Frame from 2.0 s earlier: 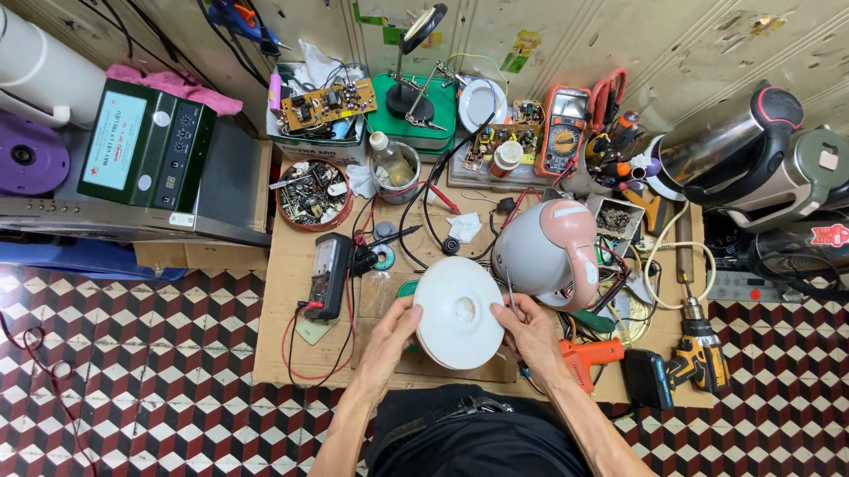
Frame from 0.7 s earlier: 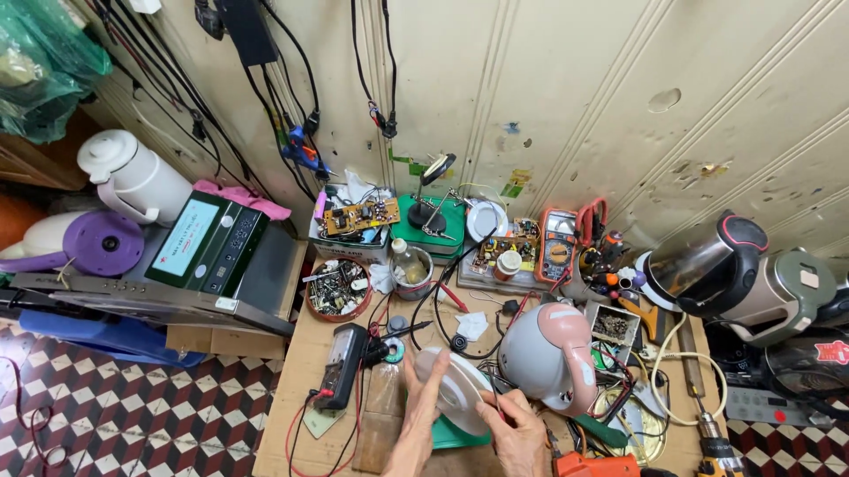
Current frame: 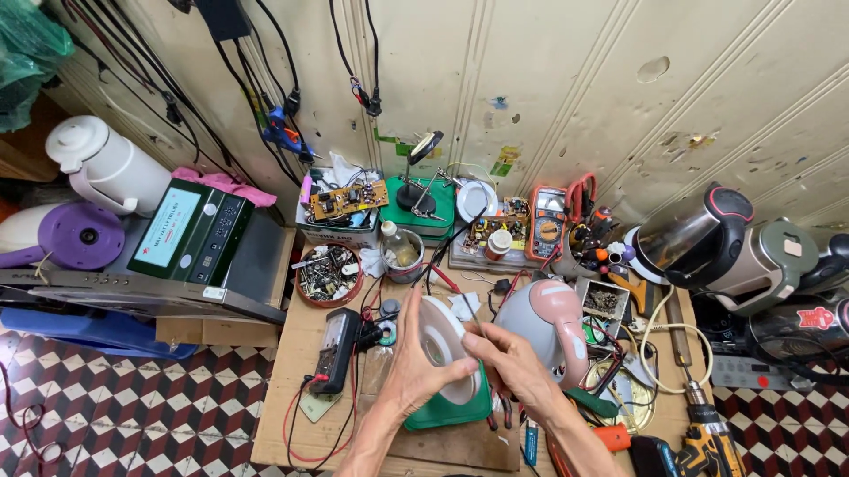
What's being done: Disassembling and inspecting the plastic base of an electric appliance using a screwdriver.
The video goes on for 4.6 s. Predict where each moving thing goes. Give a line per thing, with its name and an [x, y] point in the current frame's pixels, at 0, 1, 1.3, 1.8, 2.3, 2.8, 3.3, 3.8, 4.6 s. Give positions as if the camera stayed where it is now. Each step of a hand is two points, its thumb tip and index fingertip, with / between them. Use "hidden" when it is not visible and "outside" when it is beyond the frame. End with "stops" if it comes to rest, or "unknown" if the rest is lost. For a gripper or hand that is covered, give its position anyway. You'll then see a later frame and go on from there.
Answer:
round white plastic appliance base: [447, 347] [441, 305] [437, 300] [434, 297] [441, 283] [529, 240] [547, 235] [539, 234] [538, 239]
black and red screwdriver: [480, 329] [497, 322] [490, 315] [484, 312] [518, 340] [615, 251] [634, 244] [630, 245] [630, 255]
left hand: [469, 364]/[407, 286] [480, 322]/[403, 240] [474, 313]/[394, 234] [467, 311]/[391, 235] [364, 272]/[416, 218] [475, 205]/[468, 178] [497, 199]/[483, 177] [514, 202]/[506, 177] [509, 218]/[503, 194]
right hand: [471, 338]/[461, 335] [504, 330]/[485, 298] [494, 326]/[478, 296] [485, 322]/[478, 290] [490, 286]/[473, 283] [581, 247]/[595, 215] [599, 245]/[612, 212] [598, 240]/[603, 212] [595, 252]/[603, 224]

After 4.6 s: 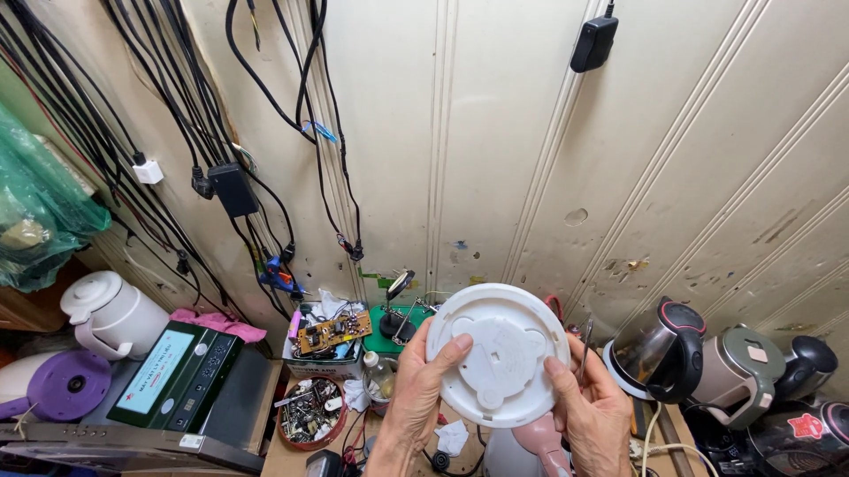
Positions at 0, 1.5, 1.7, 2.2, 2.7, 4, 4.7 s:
round white plastic appliance base: [499, 355] [523, 338] [511, 347] [490, 359] [489, 365] [479, 361] [474, 375]
black and red screwdriver: [584, 364] outside [542, 474] [552, 375] [532, 364] [518, 362] [550, 376]
left hand: [465, 340]/[464, 319] [502, 333]/[498, 312] [489, 342]/[488, 319] [469, 353]/[468, 334] [463, 353]/[467, 343] [466, 363]/[462, 346] [447, 367]/[445, 351]
right hand: [552, 364]/[559, 337] [476, 476]/[469, 473] [537, 434]/[538, 416] [555, 387]/[541, 363] [543, 377]/[529, 354] [524, 395]/[516, 351] [539, 377]/[537, 366]

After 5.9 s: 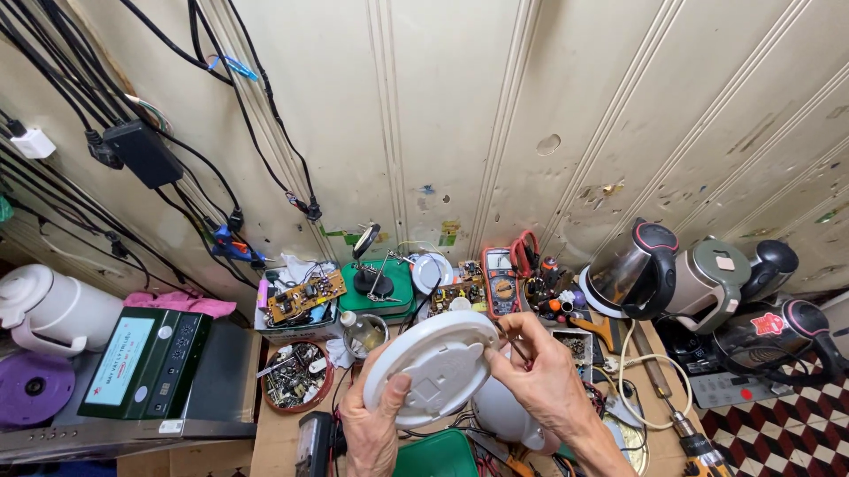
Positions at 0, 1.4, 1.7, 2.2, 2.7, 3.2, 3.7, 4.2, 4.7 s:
round white plastic appliance base: [432, 367] [449, 357] [433, 360] [451, 364] [456, 363] [453, 371] [451, 385] [460, 378] [478, 396]
black and red screwdriver: [512, 347] [476, 421] [480, 410] [480, 367] [480, 380] hidden hidden hidden hidden
left hand: [406, 378]/[398, 346] [416, 365]/[393, 340] [415, 371]/[394, 340] [448, 395]/[429, 352] [455, 388]/[431, 350] [454, 391]/[435, 353] [459, 389]/[437, 356] [460, 402]/[441, 355] [430, 369]/[426, 342]
right hand: [489, 356]/[500, 340] [462, 422]/[460, 394] [474, 420]/[474, 399] [445, 382]/[456, 341] [452, 383]/[460, 348] [459, 379]/[457, 357] [462, 371]/[462, 383] [482, 371]/[463, 359] [528, 354]/[501, 339]

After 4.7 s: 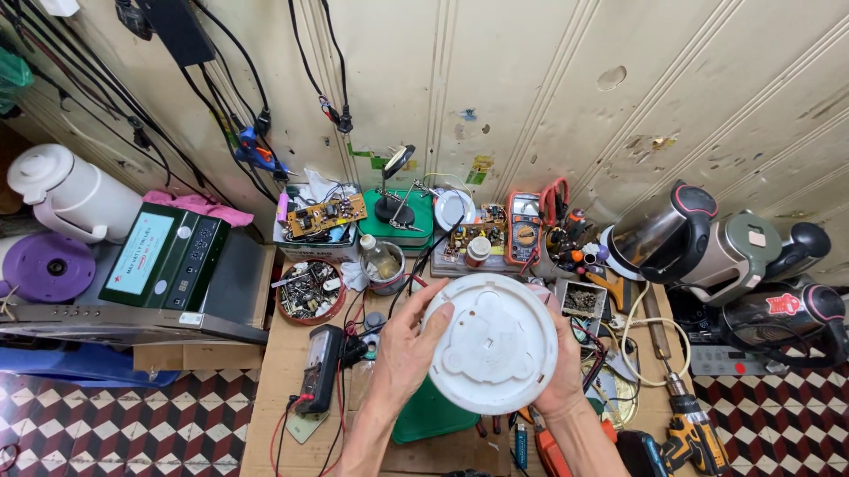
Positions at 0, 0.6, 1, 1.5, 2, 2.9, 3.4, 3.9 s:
round white plastic appliance base: [490, 343] [489, 326] [497, 337] [541, 316] [547, 319] [539, 335] [522, 356] [513, 369]
black and red screwdriver: hidden [494, 397] [460, 411] [425, 425] [426, 374] [425, 379] [503, 362] [511, 357]
left hand: [448, 310]/[445, 284] [493, 408]/[501, 392] [526, 396]/[512, 382] [422, 451]/[412, 437] [404, 360]/[416, 360] [434, 373]/[425, 361] [521, 349]/[502, 344] [525, 351]/[516, 340]
right hand: [546, 310]/[518, 292] [546, 312]/[515, 291] [560, 316]/[526, 301] [596, 298]/[559, 291] [607, 301]/[566, 291] [599, 305]/[553, 293] [573, 320]/[530, 314] [560, 329]/[520, 324]

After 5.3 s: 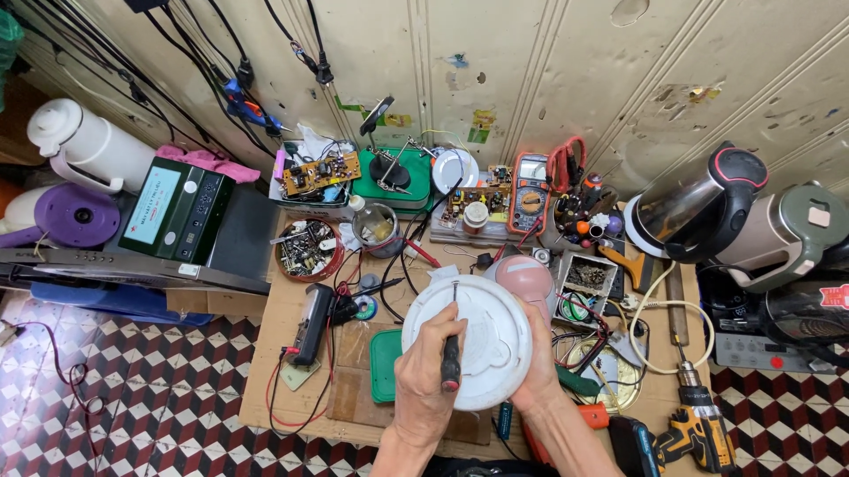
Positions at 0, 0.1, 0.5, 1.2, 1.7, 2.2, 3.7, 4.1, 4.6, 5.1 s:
round white plastic appliance base: [467, 342] [465, 344] [465, 354] [487, 332] [478, 325] [470, 325] [461, 328] [470, 314] [461, 315] [459, 317]
black and red screwdriver: [451, 344] [448, 344] [446, 357] [424, 361] [448, 328] [437, 322] [406, 342] [417, 359] [457, 372] [473, 373]
left hand: [461, 339]/[455, 322] [458, 345]/[453, 324] [459, 378]/[458, 345] [435, 358]/[426, 348] [500, 348]/[452, 309] [489, 347]/[433, 300] [431, 335]/[423, 310] [444, 350]/[440, 328] [497, 370]/[482, 343] [499, 369]/[483, 337]
right hand: [521, 301]/[483, 295] [517, 301]/[482, 296] [518, 315]/[484, 308] [547, 297]/[507, 286] [523, 306]/[490, 297] [525, 317]/[491, 304] [465, 396]/[451, 329] [462, 379]/[463, 314] [466, 391]/[474, 355] [470, 397]/[476, 368]

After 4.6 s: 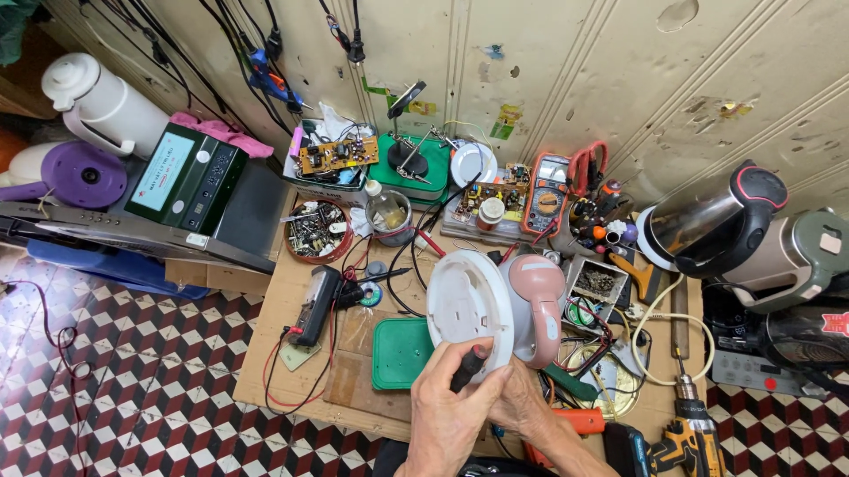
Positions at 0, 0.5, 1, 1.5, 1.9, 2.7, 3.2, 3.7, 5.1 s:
round white plastic appliance base: [470, 315] [467, 317] [456, 371] [456, 373] [459, 364] [463, 352] [485, 340] [425, 309] [401, 339]
black and red screwdriver: [466, 371] [483, 374] [387, 309] [402, 312] [391, 319] [400, 335] [403, 336] [406, 336] [537, 388]
left hand: [507, 374]/[493, 344] [509, 372]/[496, 338] [409, 306]/[401, 286] [426, 316]/[422, 301] [416, 314]/[407, 320] [406, 337]/[426, 331] [444, 354]/[458, 328] [431, 333]/[417, 296] [428, 376]/[413, 335]
right hand: [465, 392]/[476, 357] [467, 398]/[475, 371] [529, 399]/[484, 353] [532, 398]/[487, 357] [530, 376]/[490, 345] [502, 324]/[484, 320] [502, 321]/[484, 316] [512, 333]/[487, 334] [532, 393]/[530, 385]

